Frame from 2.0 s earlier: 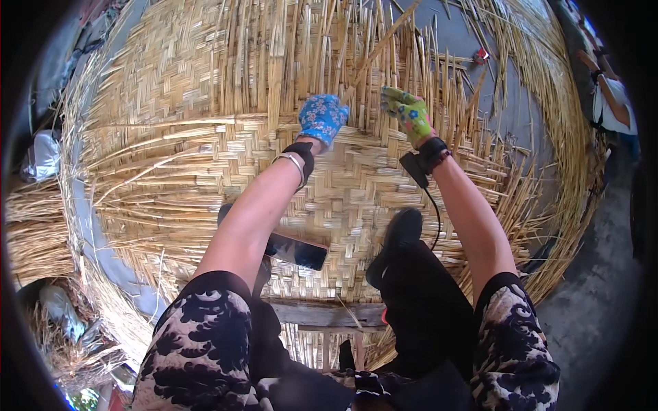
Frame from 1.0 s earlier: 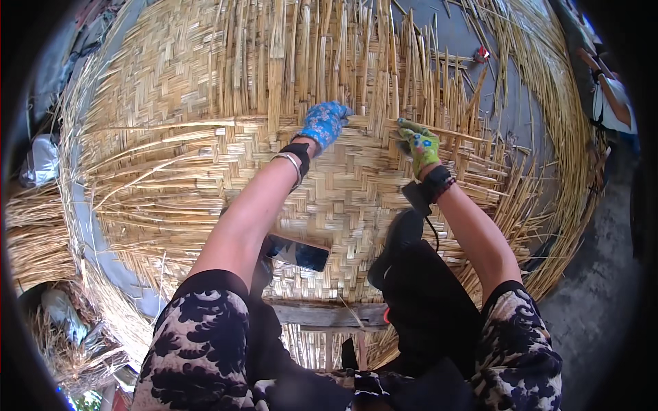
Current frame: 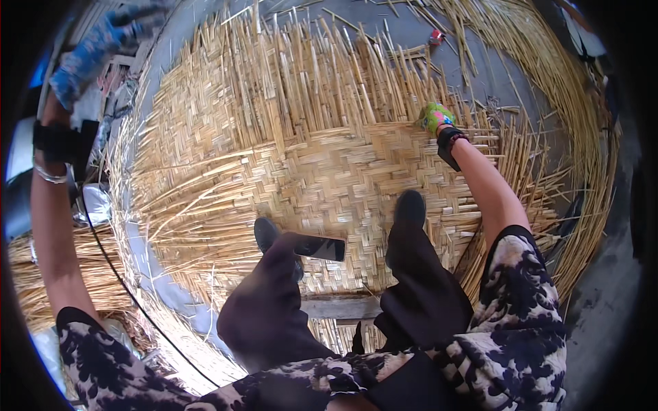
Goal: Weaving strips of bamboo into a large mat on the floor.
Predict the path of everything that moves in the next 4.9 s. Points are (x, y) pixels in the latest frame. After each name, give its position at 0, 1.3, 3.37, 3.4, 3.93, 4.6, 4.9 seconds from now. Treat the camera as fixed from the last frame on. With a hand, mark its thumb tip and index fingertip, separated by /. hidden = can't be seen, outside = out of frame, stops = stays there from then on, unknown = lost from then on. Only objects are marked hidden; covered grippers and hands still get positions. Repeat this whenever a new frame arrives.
left hand: (152, 29)/(167, 15) (375, 112)/(366, 117) (411, 115)/(404, 113) (411, 115)/(405, 111) (417, 146)/(407, 114) (425, 134)/(400, 105) (445, 127)/(440, 116)
right hand: (420, 122)/(423, 118) (386, 109)/(387, 102) (423, 114)/(420, 104) (424, 113)/(422, 103) (432, 125)/(439, 122) (444, 128)/(444, 121) (458, 129)/(457, 123)

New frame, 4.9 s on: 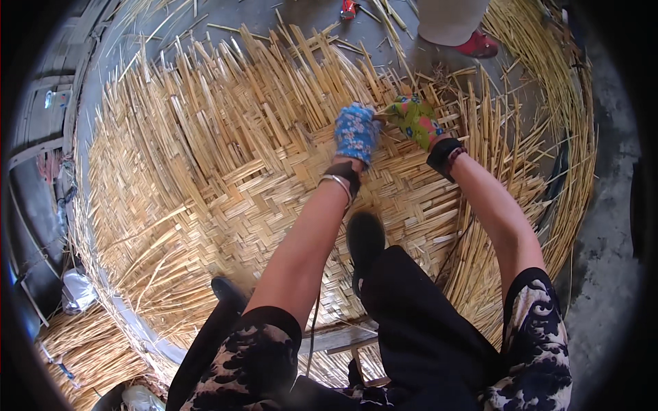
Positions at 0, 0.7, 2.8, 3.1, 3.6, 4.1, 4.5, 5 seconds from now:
right hand: (402, 109)/(399, 101) (378, 109)/(376, 98) outside outside outside outside outside outside

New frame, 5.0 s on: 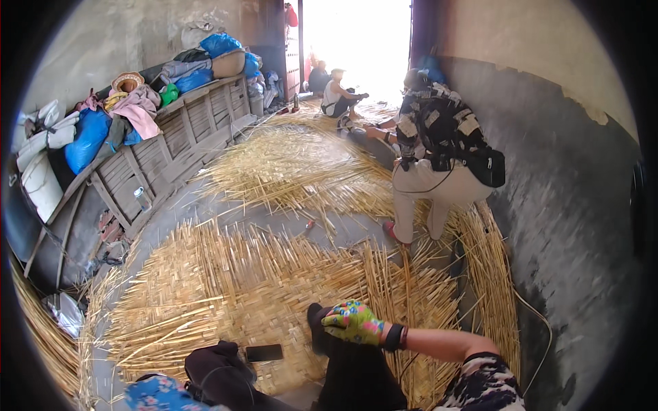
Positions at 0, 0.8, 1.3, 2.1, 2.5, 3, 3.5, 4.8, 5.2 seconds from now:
thin flexible bamboo strip: hidden hidden (188, 308) (223, 256) (221, 245) (221, 254) (186, 318) (182, 304) (182, 304)
left hand: outside (166, 247)/(166, 248) (204, 308)/(210, 311) (205, 287)/(192, 282) (209, 296)/(205, 301) (215, 291)/(213, 293) (164, 319)/(159, 319) (239, 290)/(232, 287) (236, 298)/(229, 295)
right hand: (333, 325)/(332, 319) (268, 70)/(272, 57) (230, 289)/(230, 293) (226, 290)/(224, 290) (225, 292)/(223, 290) (226, 296)/(224, 293) (229, 303)/(225, 298) (259, 288)/(257, 282) (256, 290)/(253, 284)

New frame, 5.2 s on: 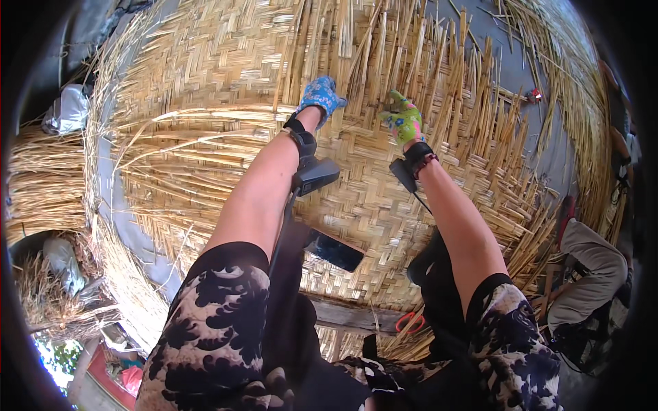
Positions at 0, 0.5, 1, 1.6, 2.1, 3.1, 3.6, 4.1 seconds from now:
long bamboo strip: hidden hidden hidden hidden hidden hidden (475, 288) (485, 298)
left hand: (345, 104)/(334, 89) (350, 102)/(337, 73) (430, 241)/(441, 216) (429, 397)/(446, 386) (429, 407)/(447, 395) (439, 384)/(454, 372) (434, 379)/(448, 367) (448, 373)/(464, 364)
right hand: (389, 110)/(389, 93) (427, 111)/(427, 107) (457, 316)/(459, 312) (433, 322)/(436, 315) (429, 304)/(430, 302) (426, 317)/(425, 314) (439, 316)/(442, 313) (440, 318)/(441, 316)

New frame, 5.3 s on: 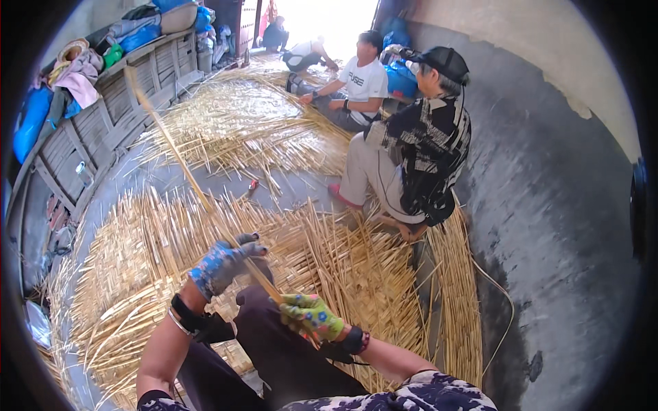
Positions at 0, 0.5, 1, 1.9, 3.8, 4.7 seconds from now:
long bamboo strip: (211, 208) (179, 270) (210, 242) (251, 225) (187, 232) (182, 233)
right hand: (286, 312)/(277, 303) (357, 304)/(345, 288) (406, 243)/(401, 243) (145, 256)/(146, 254) (193, 247)/(191, 249) (195, 251)/(194, 247)

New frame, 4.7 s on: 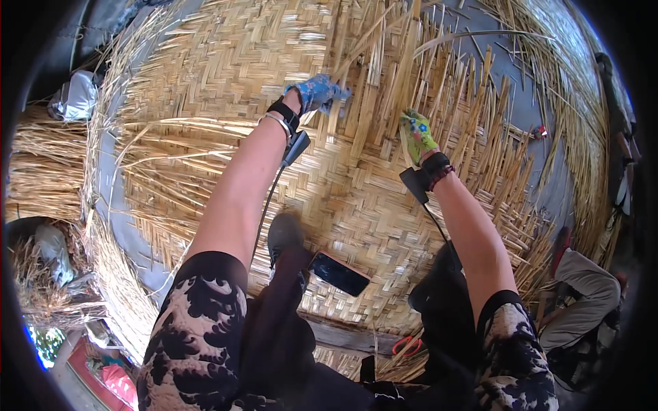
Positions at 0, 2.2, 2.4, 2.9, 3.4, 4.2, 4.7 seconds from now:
long bamboo strip: (407, 77) (378, 123) (379, 139) (381, 141) (382, 138) (480, 201) (480, 201)
left hand: (351, 91)/(349, 96) (299, 99)/(298, 95) (293, 119)/(294, 111) (323, 119)/(299, 88) (309, 115)/(298, 89) (342, 65)/(360, 49) (596, 164)/(599, 146)
right hand: (407, 123)/(407, 110) (410, 133)/(408, 134) (410, 147)/(408, 145) (396, 149)/(403, 149) (405, 164)/(409, 152) (489, 305)/(490, 298) (403, 341)/(419, 334)

